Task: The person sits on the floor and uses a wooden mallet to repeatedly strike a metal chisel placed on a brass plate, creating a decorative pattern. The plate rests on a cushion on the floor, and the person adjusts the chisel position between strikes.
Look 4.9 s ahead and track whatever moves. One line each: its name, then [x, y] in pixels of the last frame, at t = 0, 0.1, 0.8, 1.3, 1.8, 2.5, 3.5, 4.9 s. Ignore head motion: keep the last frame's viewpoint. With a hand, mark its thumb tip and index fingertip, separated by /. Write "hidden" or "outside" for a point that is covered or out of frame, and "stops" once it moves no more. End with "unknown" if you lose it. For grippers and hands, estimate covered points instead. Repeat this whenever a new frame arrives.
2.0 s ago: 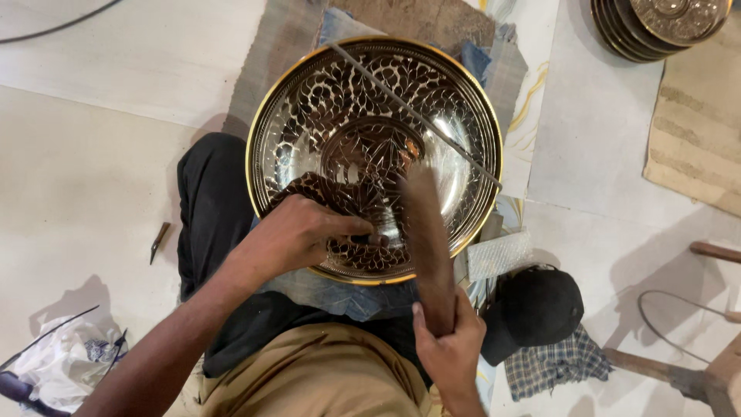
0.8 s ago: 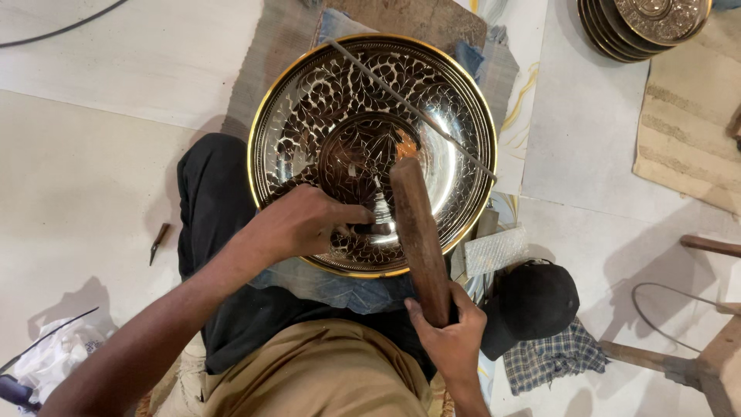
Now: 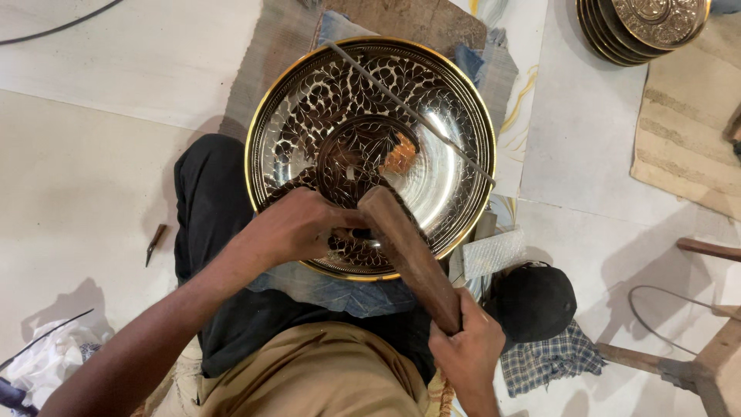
wooden mallet stick: [413, 259] [518, 281] [420, 260] [424, 262] [438, 261] [452, 262] [438, 204] [445, 204]
small metal chisel: [369, 228] [370, 229] [370, 228] [370, 227] [370, 226] [369, 210] [373, 221] [364, 224]
left hand: [325, 239]/[371, 220] [327, 236]/[370, 218] [321, 234]/[369, 218] [328, 230]/[367, 218] [319, 231]/[369, 217] [331, 219]/[372, 202] [325, 231]/[373, 207] [318, 234]/[358, 214]
right hand: [430, 315]/[448, 293] [428, 306]/[443, 297] [439, 305]/[449, 296] [441, 320]/[457, 295] [447, 312]/[458, 293] [418, 313]/[432, 299] [422, 275]/[440, 260] [419, 284]/[438, 272]

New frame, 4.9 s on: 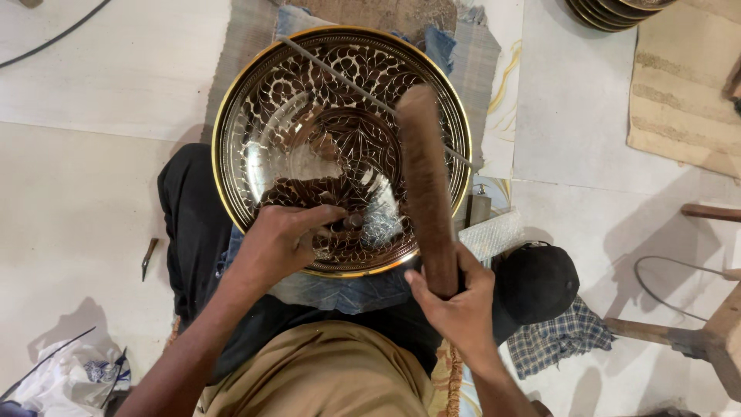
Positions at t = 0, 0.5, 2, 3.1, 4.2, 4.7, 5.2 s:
wooden mallet stick: [430, 191] [366, 197] [389, 177] [393, 194] [359, 203] [344, 209] [392, 172]
right hand: [410, 274]/[428, 260] [416, 274]/[418, 247] [415, 265]/[426, 243] [410, 271]/[425, 249] [424, 264]/[431, 236] [418, 269]/[423, 232] [425, 264]/[434, 238]

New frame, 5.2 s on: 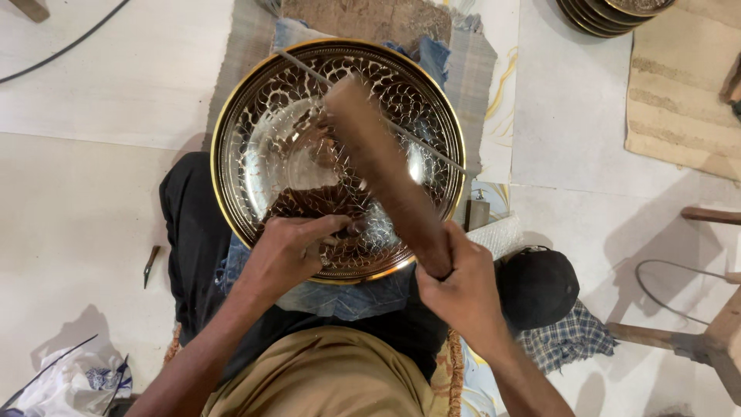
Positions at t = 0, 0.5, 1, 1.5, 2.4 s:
wooden mallet stick: [390, 177] [370, 183] [350, 205] [360, 190] [354, 194]
left hand: [312, 248]/[344, 219] [314, 250]/[345, 213] [316, 241]/[344, 218] [317, 242]/[350, 215] [326, 243]/[352, 210]

